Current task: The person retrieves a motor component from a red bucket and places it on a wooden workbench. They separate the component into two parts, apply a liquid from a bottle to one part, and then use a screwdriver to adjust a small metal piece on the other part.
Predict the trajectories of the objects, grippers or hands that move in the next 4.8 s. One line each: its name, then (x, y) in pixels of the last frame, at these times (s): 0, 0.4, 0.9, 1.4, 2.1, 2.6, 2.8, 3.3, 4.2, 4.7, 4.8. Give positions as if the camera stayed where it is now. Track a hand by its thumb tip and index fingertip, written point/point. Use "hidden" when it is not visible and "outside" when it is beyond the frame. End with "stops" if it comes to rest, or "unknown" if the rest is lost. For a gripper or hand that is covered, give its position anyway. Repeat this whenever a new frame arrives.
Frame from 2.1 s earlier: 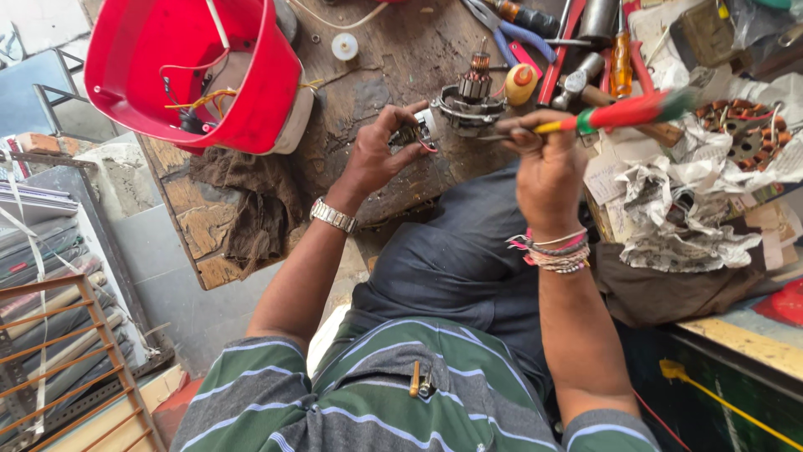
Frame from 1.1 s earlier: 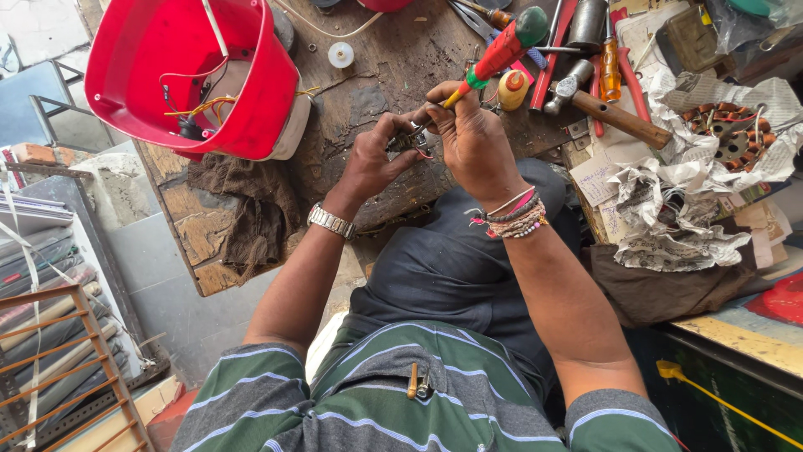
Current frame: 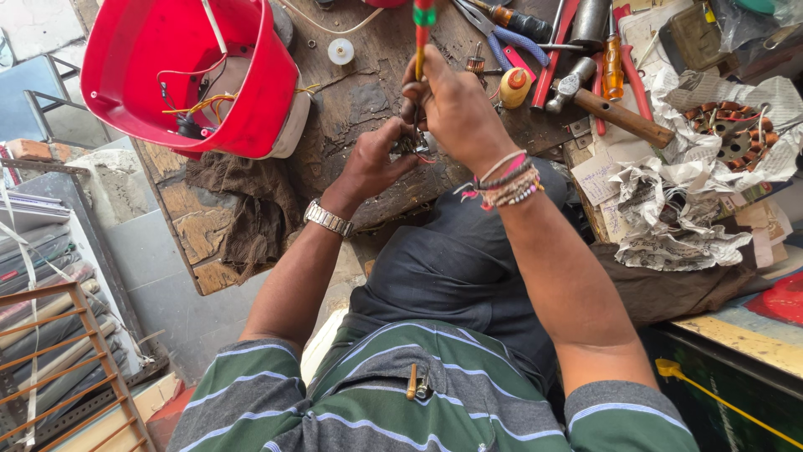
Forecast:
red and green handled screwdriver: (423, 20) (412, 32) (544, 52) (422, 106) (404, 114) (512, 74) (503, 71) (486, 76) (493, 74) (485, 71) (484, 68)
left hand: (420, 161)/(411, 135) (420, 157)/(411, 127) (422, 149)/(405, 125) (423, 150)/(409, 119) (420, 147)/(408, 113) (420, 139)/(408, 121) stops
right hand: (420, 86)/(411, 71) (418, 93)/(408, 83) (470, 90)/(467, 84) (428, 144)/(439, 124) (426, 147)/(439, 144) (452, 102)/(449, 98) (446, 101)/(448, 94) (447, 101)/(443, 95) (449, 98)/(451, 92) (436, 97)/(446, 89) (434, 95)/(445, 86)

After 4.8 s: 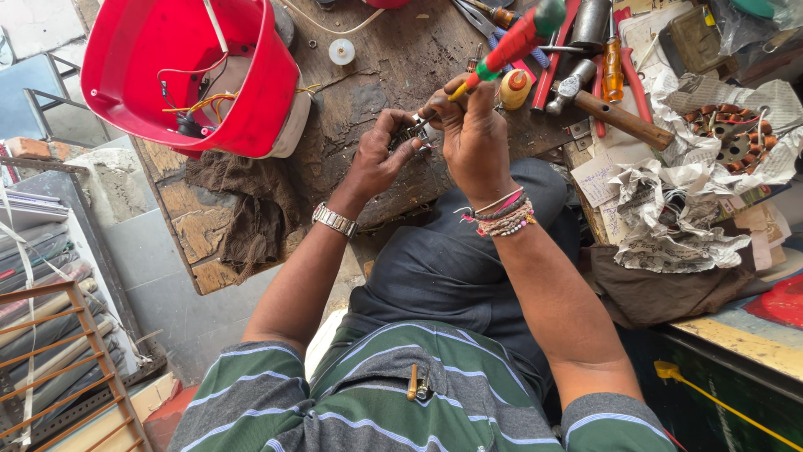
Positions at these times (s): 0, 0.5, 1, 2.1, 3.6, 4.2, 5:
red and green handled screwdriver: (486, 72) (519, 29) (545, 53) (553, 73) (526, 134) (549, 135) (546, 91)
right hand: (435, 98)/(446, 89) (430, 103)/(436, 98) (437, 106)/(446, 102) (439, 111)/(447, 108) (432, 130)/(437, 126) (438, 131)/(447, 125) (435, 118)/(444, 113)

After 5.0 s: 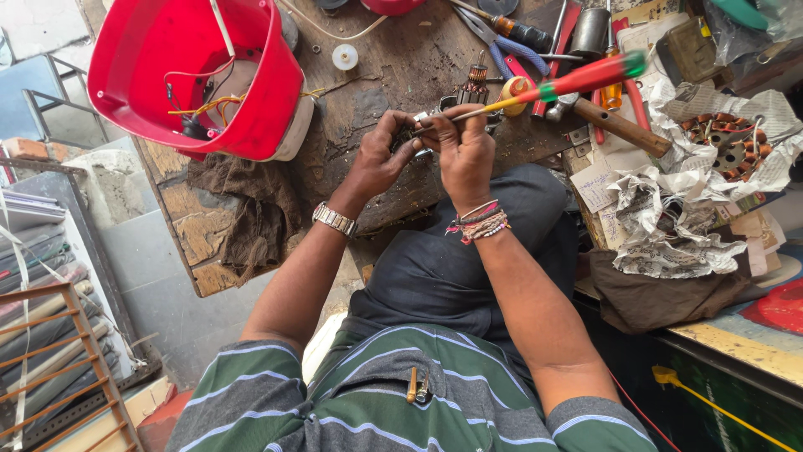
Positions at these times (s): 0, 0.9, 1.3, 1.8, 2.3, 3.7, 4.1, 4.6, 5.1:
red and green handled screwdriver: (547, 92) (413, 98) (661, 85) (655, 84) (645, 79) stops
right hand: (437, 118)/(445, 114) (410, 128)/(417, 123) (582, 117)/(573, 114) (620, 20)/(597, 16) (425, 156)/(427, 140) (421, 150)/(420, 136) (422, 148)/(421, 136) (426, 145)/(427, 136) (431, 152)/(434, 142)

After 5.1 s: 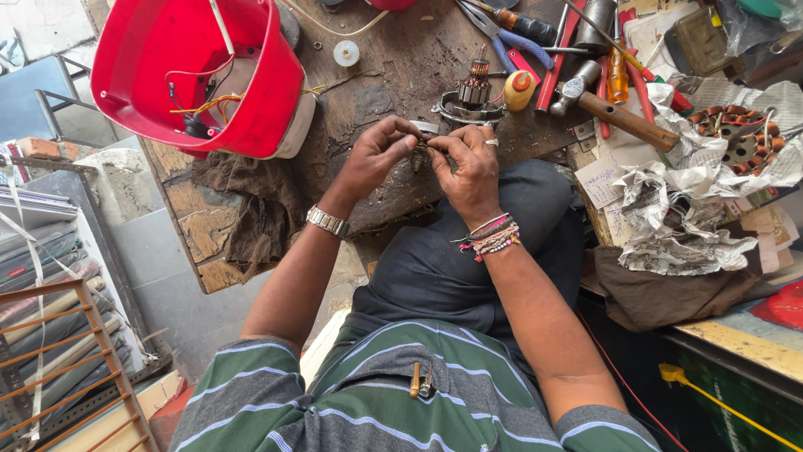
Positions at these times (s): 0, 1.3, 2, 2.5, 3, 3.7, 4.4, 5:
left hand: (415, 142)/(417, 133) (427, 145)/(411, 127) (428, 148)/(411, 127) (427, 148)/(418, 129) (430, 149)/(422, 129) (431, 149)/(421, 126) (428, 151)/(422, 131) (425, 146)/(424, 113)
right hand: (430, 151)/(433, 142) (440, 145)/(445, 136) (445, 144)/(452, 137) (445, 143)/(456, 129) (440, 146)/(453, 134) (443, 147)/(452, 136) (447, 141)/(449, 138) (483, 131)/(486, 125)

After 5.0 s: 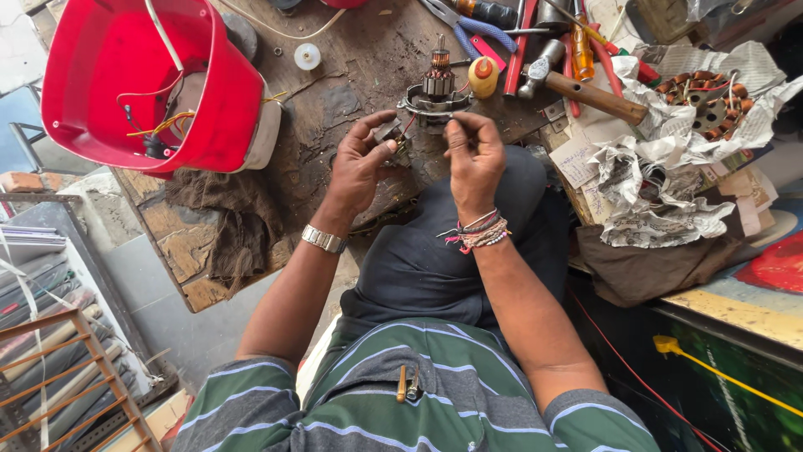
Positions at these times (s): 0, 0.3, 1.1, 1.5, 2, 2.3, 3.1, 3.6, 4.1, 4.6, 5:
red and green handled screwdriver: (611, 49) (611, 49) (609, 52) (627, 105) (652, 176) (635, 225) (550, 180) (547, 179) (512, 209) (490, 205) (562, 179)
right hand: (449, 125)/(452, 118) (457, 123)/(460, 116) (557, 38)/(568, 20) (631, 4)/outside (766, 32)/(767, 9) (520, 125)/(518, 119) (447, 149)/(445, 142) (444, 151)/(442, 143) (427, 162)/(428, 151) (412, 164)/(405, 152) (441, 148)/(437, 139)

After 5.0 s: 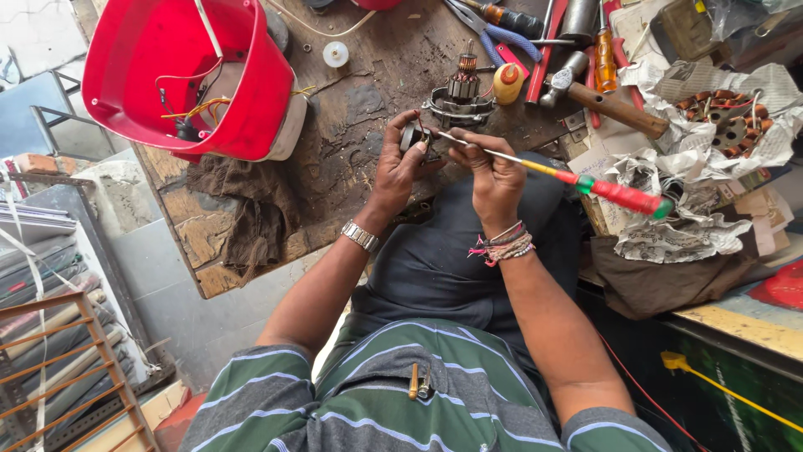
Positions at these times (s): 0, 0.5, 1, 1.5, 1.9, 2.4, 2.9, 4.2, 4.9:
red and green handled screwdriver: (585, 185) (582, 190) (682, 97) (641, 53) (644, 65) stops
left hand: (424, 145)/(417, 114) (418, 142)/(417, 124) (412, 143)/(415, 129) (413, 144)/(422, 131) (409, 146)/(415, 128) (423, 153)/(428, 125) (426, 151)/(427, 129) (417, 141)/(410, 119) (385, 130)/(389, 129)
right hand: (466, 148)/(463, 139) (469, 151)/(466, 142) (587, 70)/(565, 68) (611, 14)/(582, 16) (437, 146)/(446, 129) (436, 146)/(435, 142) (434, 141)/(439, 143) (427, 152)/(430, 152) (435, 147)/(431, 150)

